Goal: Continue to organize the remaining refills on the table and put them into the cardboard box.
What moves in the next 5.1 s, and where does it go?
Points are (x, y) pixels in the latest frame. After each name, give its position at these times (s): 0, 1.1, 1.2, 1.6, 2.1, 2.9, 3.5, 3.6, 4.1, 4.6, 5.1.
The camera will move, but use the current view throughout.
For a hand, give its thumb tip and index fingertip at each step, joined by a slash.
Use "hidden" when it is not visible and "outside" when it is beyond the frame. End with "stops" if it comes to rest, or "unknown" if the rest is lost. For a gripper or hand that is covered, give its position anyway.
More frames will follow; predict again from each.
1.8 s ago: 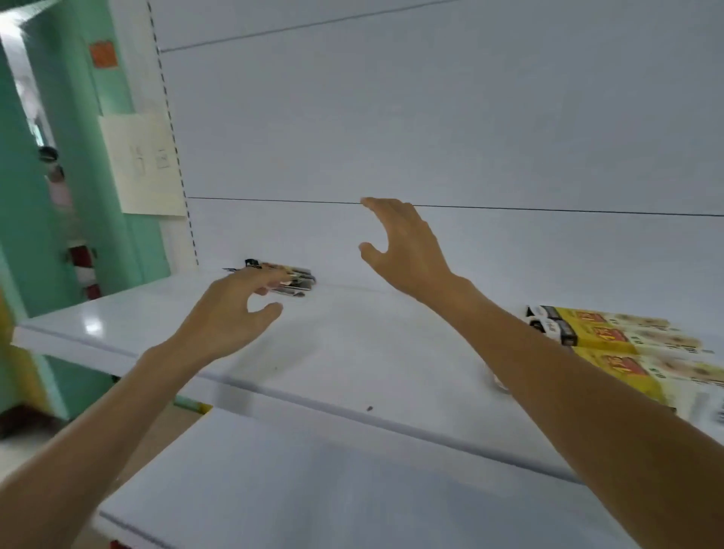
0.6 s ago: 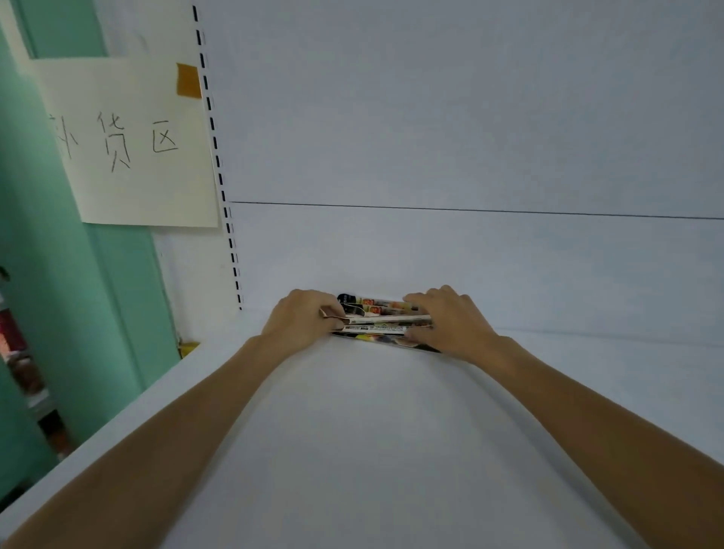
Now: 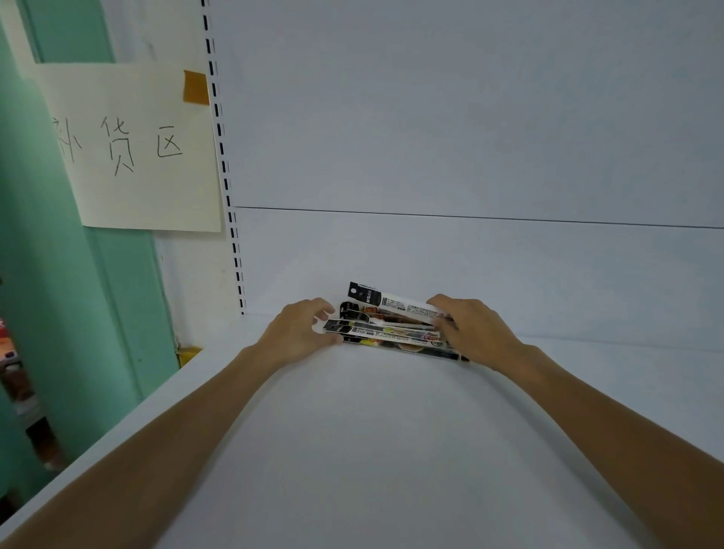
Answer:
bunch of packaged pen refills: (390, 320) (351, 351) (350, 364) (431, 367) (605, 401) outside outside outside outside outside hidden
left hand: (344, 334)/(336, 309) (311, 359)/(299, 334) (311, 372)/(295, 307) (412, 363)/(412, 355) (615, 418)/(617, 381) outside outside outside outside outside outside
right hand: (435, 313)/(429, 312) (380, 365)/(389, 348) (382, 364)/(391, 354) (448, 401)/(447, 342) (661, 374)/(660, 390) outside outside outside outside outside outside

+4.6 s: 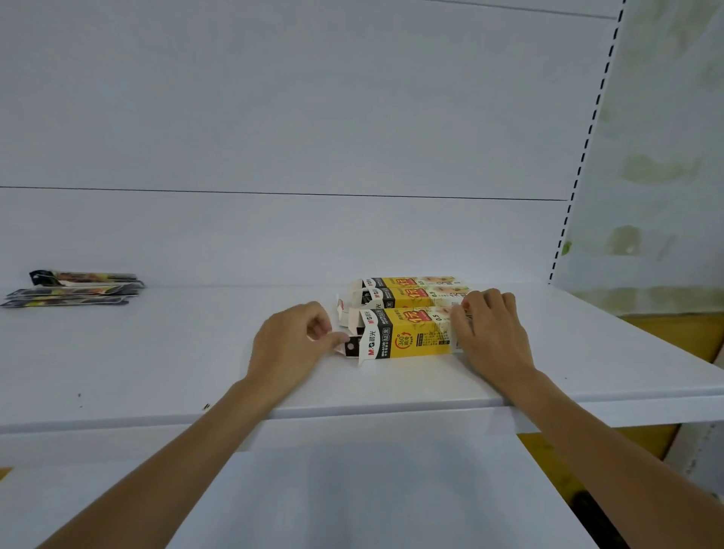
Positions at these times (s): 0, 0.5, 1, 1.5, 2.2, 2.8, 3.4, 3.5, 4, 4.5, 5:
bunch of packaged pen refills: (68, 301) (68, 301) (68, 301) (68, 301) (68, 301) (79, 307) (85, 312) (86, 314) (68, 326) (68, 317) (107, 306)
left hand: (346, 334)/(330, 330) (347, 361)/(360, 365) (341, 346)/(358, 323) (345, 353)/(342, 360) (39, 335)/(66, 323) outside outside/(0, 307) outside/(18, 299) outside/(2, 297) outside/(20, 279) (13, 300)/(7, 304)
right hand: (474, 321)/(471, 315) (468, 325)/(465, 304) (461, 316)/(464, 314) (429, 317)/(445, 305) (160, 235)/(157, 191) (75, 305)/(74, 305) (78, 298)/(76, 297) (73, 301)/(81, 302) (14, 314)/(33, 308) (34, 316)/(35, 314) (80, 314)/(94, 306)

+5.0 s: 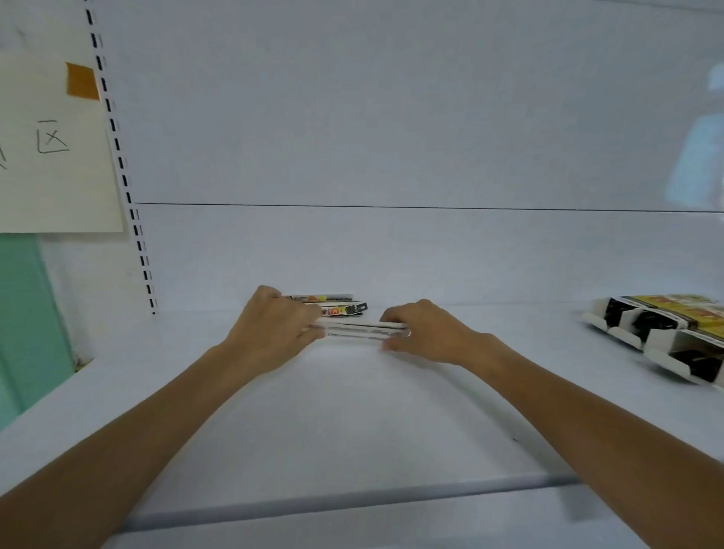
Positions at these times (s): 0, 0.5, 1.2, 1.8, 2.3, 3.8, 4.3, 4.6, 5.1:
yellow cardboard refill box: (704, 357) (704, 357) (704, 357) (690, 352) (690, 348) (669, 346) (703, 348) stops
bunch of packaged pen refills: (356, 329) (375, 336) (595, 316) (649, 357) (648, 352) hidden hidden hidden hidden
bunch of packaged pen refills: (334, 309) (334, 309) (334, 309) (334, 309) (334, 309) (334, 309) (334, 309) (334, 309) (291, 312)
left hand: (322, 329)/(310, 332) (377, 338)/(370, 330) (621, 316)/(586, 328) (692, 350)/(659, 345) (701, 361)/(654, 303) (687, 354)/(689, 337) (505, 337)/(506, 308) (282, 341)/(295, 313) (246, 330)/(256, 313)
right hand: (381, 342)/(383, 332) (386, 356)/(406, 338) (668, 281)/(652, 264) outside outside outside (595, 236)/(579, 190) (373, 244)/(365, 203) (332, 319)/(317, 308)

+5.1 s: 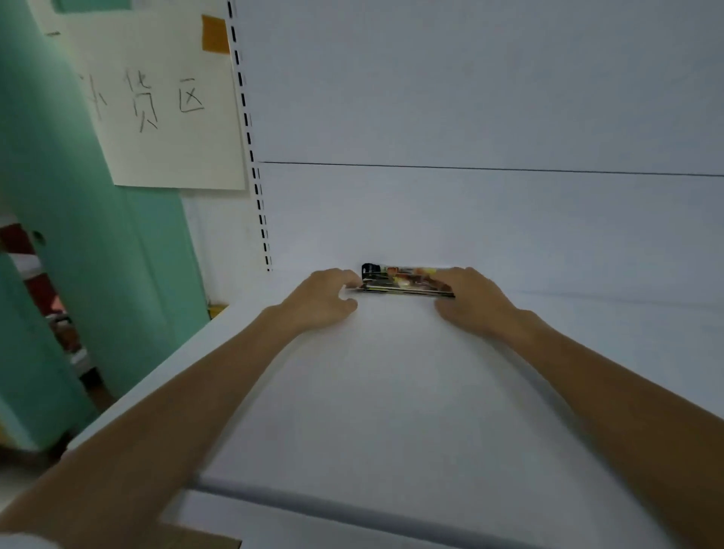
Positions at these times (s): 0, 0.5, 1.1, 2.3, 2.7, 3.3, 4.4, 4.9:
bunch of packaged pen refills: (398, 286) (401, 299) (425, 272) (385, 315) (423, 294) (481, 317) outside outside
left hand: (352, 300)/(362, 282) (378, 301)/(370, 297) (411, 312)/(400, 325) (388, 319)/(382, 311) (411, 293)/(402, 285) (486, 317)/(488, 297) outside outside
right hand: (442, 299)/(425, 284) (439, 299)/(433, 295) (411, 267)/(439, 270) (412, 312)/(418, 313) (486, 262)/(482, 263) (504, 309)/(492, 314) outside outside

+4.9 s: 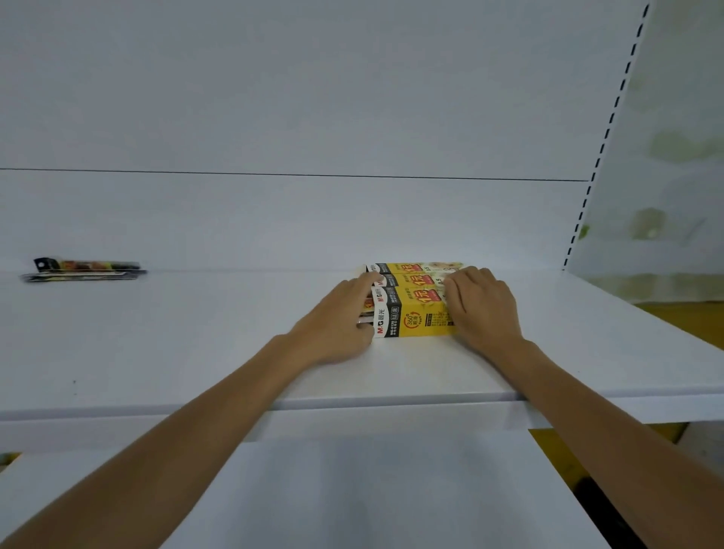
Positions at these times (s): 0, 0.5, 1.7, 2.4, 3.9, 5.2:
yellow cardboard refill box: (421, 311) (417, 314) (419, 313) (439, 313) stops
bunch of packaged pen refills: (85, 275) (85, 275) (85, 275) (85, 275) (85, 287) (69, 269)
single packaged pen refill: hidden hidden hidden hidden (60, 289) (47, 300)
left hand: (374, 320)/(383, 274) (347, 314)/(343, 302) (366, 323)/(387, 333) (267, 296)/(288, 283) (13, 288)/(30, 278) (0, 264)/(4, 262)
right hand: (456, 287)/(461, 303) (456, 286)/(457, 300) (440, 286)/(442, 288) (352, 234)/(345, 216) (83, 287)/(84, 279) (45, 269)/(57, 267)

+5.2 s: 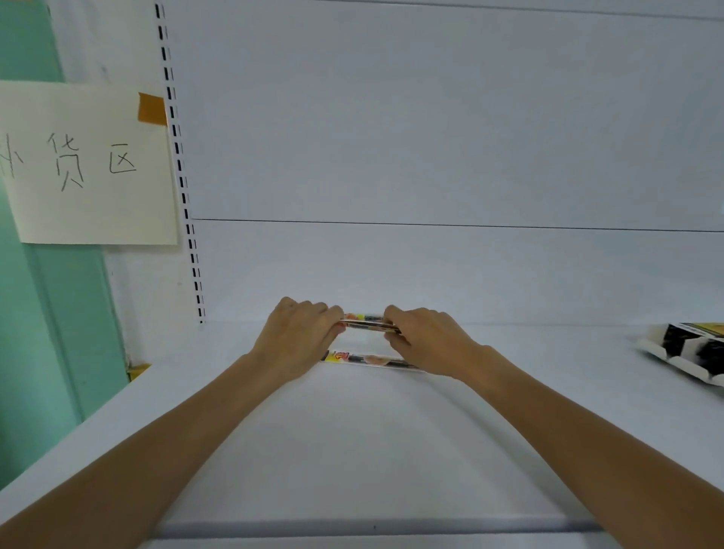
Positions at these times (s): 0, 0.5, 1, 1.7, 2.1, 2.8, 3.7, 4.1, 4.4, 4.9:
bunch of packaged pen refills: (364, 324) (451, 330) (626, 332) outside outside outside hidden hidden hidden hidden
left hand: (341, 322)/(333, 319) (423, 339)/(415, 336) (637, 340)/(602, 331) outside outside outside outside outside outside (520, 389)/(529, 380)
right hand: (389, 328)/(392, 326) (483, 334)/(485, 330) (669, 336)/(653, 316) outside outside outside outside outside outside (549, 313)/(530, 279)

